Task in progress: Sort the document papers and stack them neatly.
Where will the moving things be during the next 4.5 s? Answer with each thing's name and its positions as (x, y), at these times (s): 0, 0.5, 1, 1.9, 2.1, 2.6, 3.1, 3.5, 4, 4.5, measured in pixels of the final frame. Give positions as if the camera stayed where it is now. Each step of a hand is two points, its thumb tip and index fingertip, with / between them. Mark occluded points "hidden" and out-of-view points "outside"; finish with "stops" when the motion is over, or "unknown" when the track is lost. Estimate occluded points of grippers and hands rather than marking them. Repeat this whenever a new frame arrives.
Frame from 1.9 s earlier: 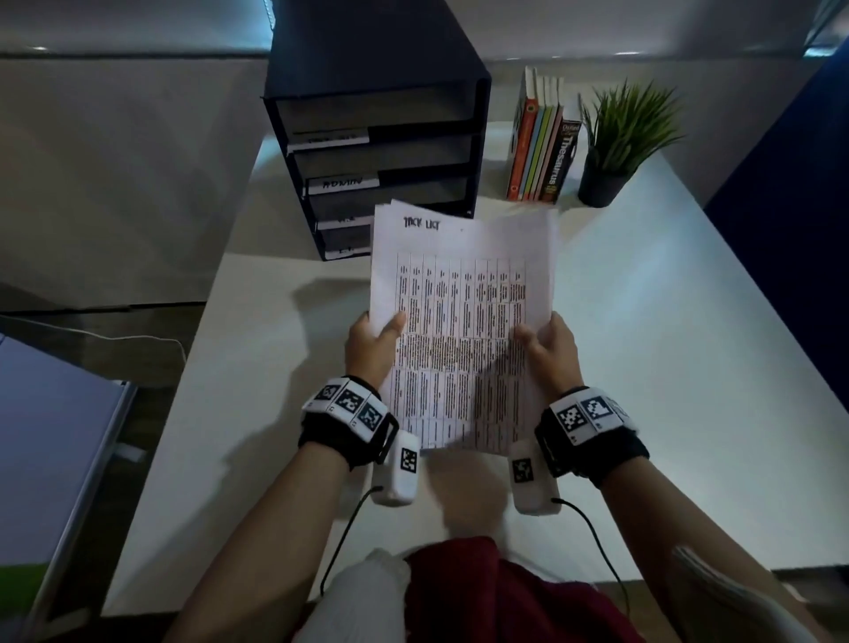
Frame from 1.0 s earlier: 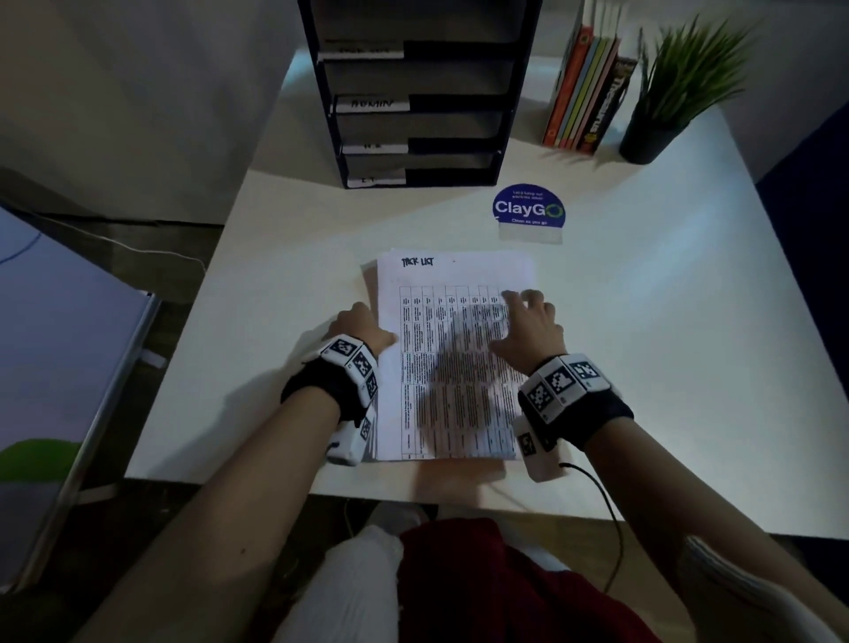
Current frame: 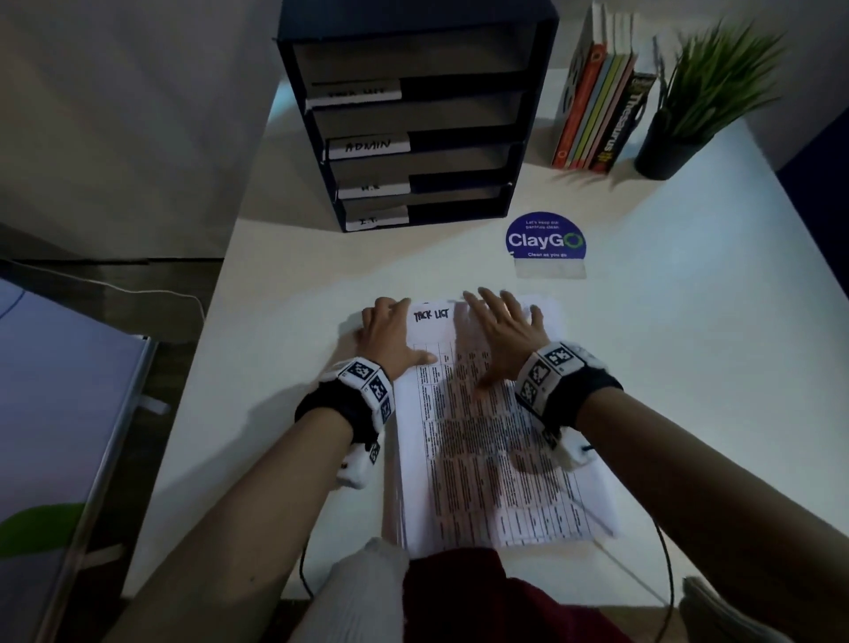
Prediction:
sheets headed Task List: hidden (493, 443) (495, 453) (486, 455) (487, 456) (486, 456) (485, 456) (493, 459) (500, 383) (630, 310)
left hand: (436, 356)/(408, 296) (425, 353)/(417, 319) (428, 320)/(425, 310) (432, 356)/(438, 346) (438, 370)/(441, 344) (442, 372)/(446, 346) (411, 351)/(417, 342) (421, 360)/(442, 353) (452, 336)/(448, 322) (564, 300)/(557, 294)
right hand: (473, 393)/(470, 292) (473, 403)/(483, 313) (471, 400)/(473, 347) (455, 332)/(466, 342) (443, 331)/(458, 360) (434, 348)/(456, 368) (469, 355)/(479, 337) (451, 386)/(462, 318) (557, 297)/(605, 256) (728, 352)/(732, 342)

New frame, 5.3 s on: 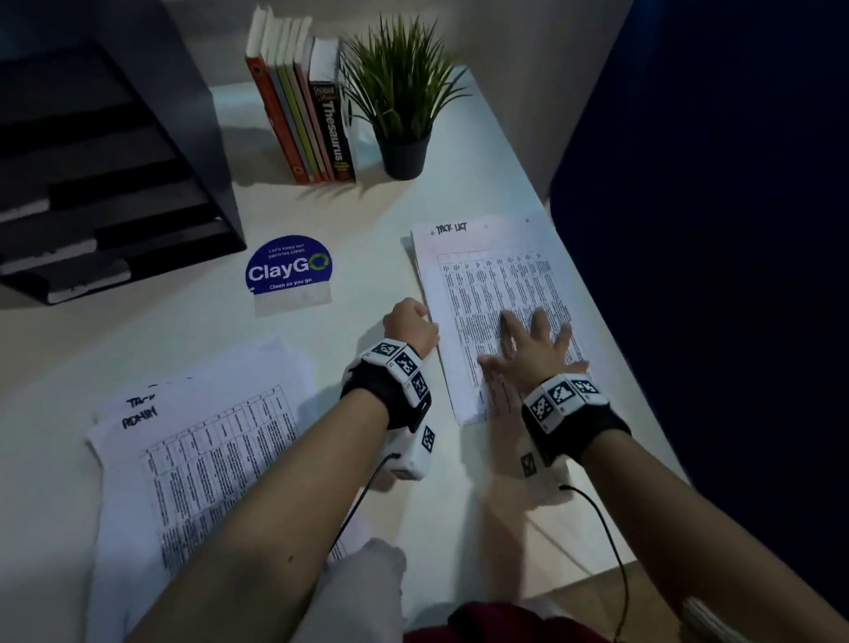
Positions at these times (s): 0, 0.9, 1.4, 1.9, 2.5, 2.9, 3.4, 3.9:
sheets headed Task List: (504, 316) (527, 302) stops
sheets headed Admin: (219, 484) (219, 484) (212, 550) (205, 553) (182, 562) (162, 577) stops
left hand: (428, 327)/(432, 319) (171, 386)/(168, 372) (129, 431)/(137, 398) (113, 407)/(118, 424) (112, 408)/(109, 422) (112, 405)/(101, 422) (119, 403)/(109, 419) (159, 508)/(176, 433)
right hand: (479, 356)/(503, 310) (285, 426)/(303, 392) (205, 472)/(204, 397) (188, 476)/(182, 399) (161, 469)/(154, 406) (171, 501)/(122, 481) (186, 482)/(150, 445) (221, 502)/(177, 437)

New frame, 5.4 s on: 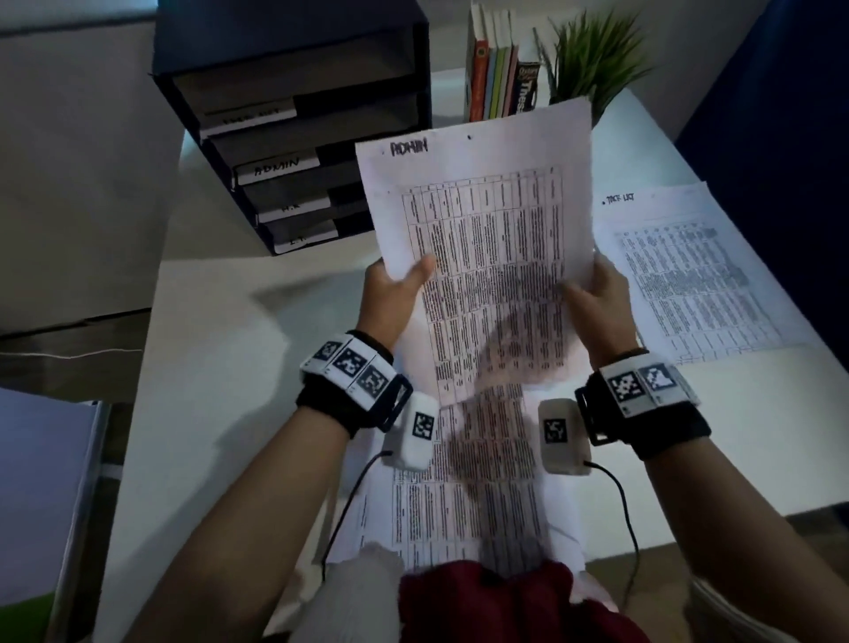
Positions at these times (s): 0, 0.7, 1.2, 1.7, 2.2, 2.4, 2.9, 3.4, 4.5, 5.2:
sheets headed Admin: (484, 259) (552, 288) (536, 297) stops
sheets headed Task List: (464, 491) (464, 491) (464, 491) (464, 491) (464, 491) (347, 487) (359, 500) (349, 515) (295, 536) (285, 541)
left hand: (437, 251)/(428, 253) (509, 397)/(483, 332) (481, 367)/(468, 319) (421, 366)/(412, 335) (347, 355)/(358, 343) (323, 359)/(336, 360) (275, 362)/(300, 356) (306, 382)/(308, 384) (285, 392)/(291, 362) (285, 389)/(288, 360)
right hand: (558, 279)/(559, 259) (636, 283)/(628, 278) (550, 308)/(564, 263) (490, 348)/(496, 300) (405, 389)/(406, 322) (393, 414)/(392, 335) (396, 405)/(391, 354) (373, 414)/(347, 386) (375, 419)/(361, 405) (363, 469)/(344, 429)

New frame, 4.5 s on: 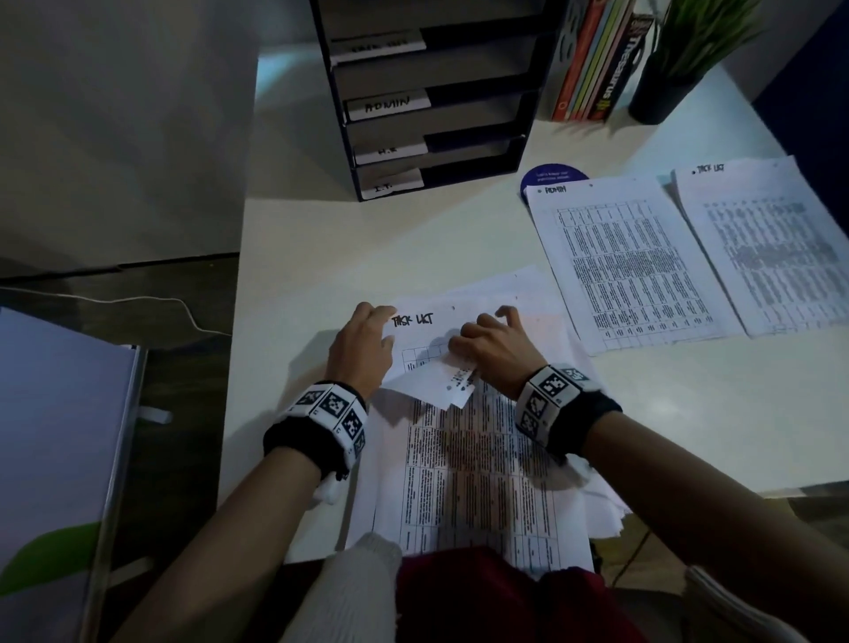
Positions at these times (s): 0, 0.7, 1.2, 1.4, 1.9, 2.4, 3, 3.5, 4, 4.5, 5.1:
left hand: (388, 331)/(392, 304) (387, 328)/(386, 302) (374, 322)/(384, 303) (378, 336)/(385, 325) (401, 315)/(398, 337) (392, 325)/(392, 296) (398, 312)/(399, 303) (407, 327)/(400, 345) (403, 336)/(407, 332) (432, 352)/(435, 335) (419, 345)/(419, 323)
right hand: (471, 364)/(459, 349) (459, 410)/(451, 368) (448, 357)/(437, 313) (448, 352)/(433, 299) (467, 371)/(451, 344) (444, 371)/(438, 331) (465, 387)/(452, 349) (456, 382)/(446, 311) (455, 373)/(452, 310) (430, 310)/(436, 347) (429, 334)/(438, 346)

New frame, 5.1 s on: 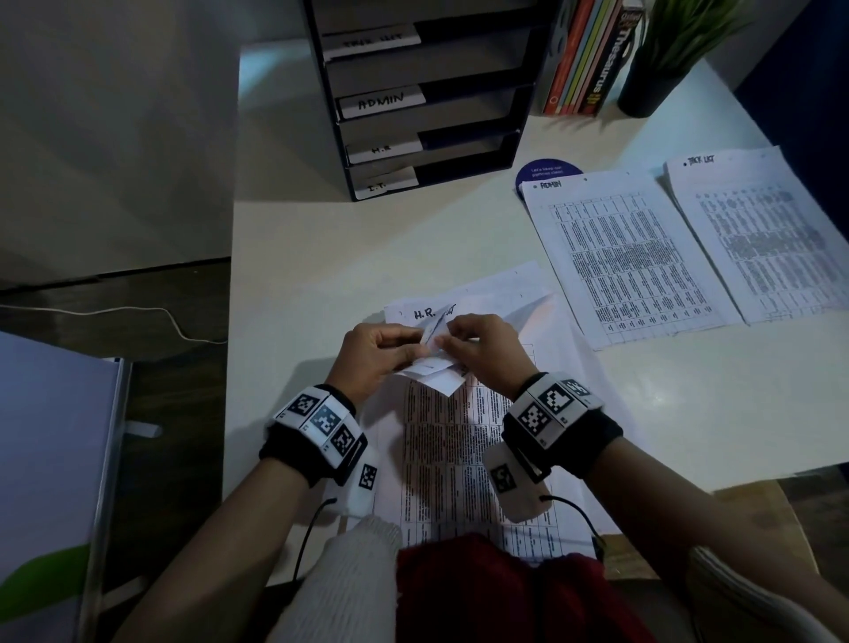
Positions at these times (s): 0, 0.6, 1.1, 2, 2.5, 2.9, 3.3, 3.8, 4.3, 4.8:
sheets headed Task List: (475, 440) (477, 432) (485, 351) (563, 227) (752, 275) (761, 357) (768, 352) (796, 339) stops
left hand: (424, 347)/(422, 325) (424, 312)/(413, 292) (422, 303)/(416, 289) (536, 212)/(564, 194) (725, 255)/(723, 263) (747, 311)/(726, 313) (717, 295)/(742, 294) (476, 266)/(485, 270) (389, 313)/(395, 304) (397, 308)/(401, 288)
right hand: (434, 336)/(444, 348) (453, 317)/(442, 327) (570, 273)/(621, 252) (698, 250)/(726, 241) outside outside (786, 335)/(794, 307) (598, 320)/(598, 277) (507, 368)/(529, 309) (491, 363)/(471, 265)

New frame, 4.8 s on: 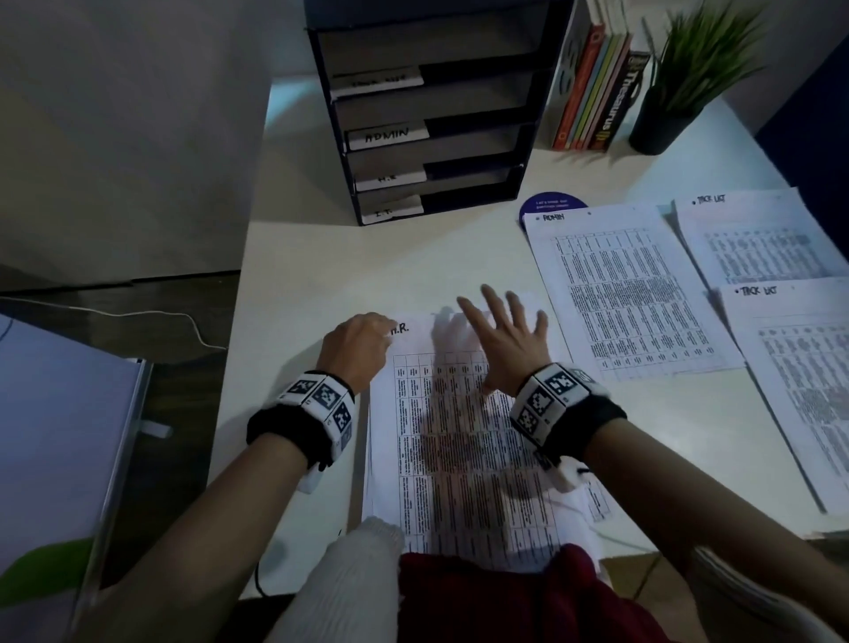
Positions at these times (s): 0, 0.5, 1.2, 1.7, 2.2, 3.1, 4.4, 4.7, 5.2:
left hand: (388, 331)/(395, 311) (402, 339)/(404, 334) (396, 329)/(394, 303) (403, 321)/(407, 333) (394, 346)/(404, 349) (424, 368)/(430, 335) (384, 326)/(393, 298) (387, 328)/(397, 306) (387, 346)/(401, 344)
right hand: (479, 391)/(464, 293) (481, 390)/(459, 304) (447, 374)/(449, 350) (449, 371)/(445, 310) (430, 345)/(439, 317) (421, 343)/(426, 352) (408, 440)/(447, 411) (413, 439)/(420, 379) (450, 354)/(442, 306)

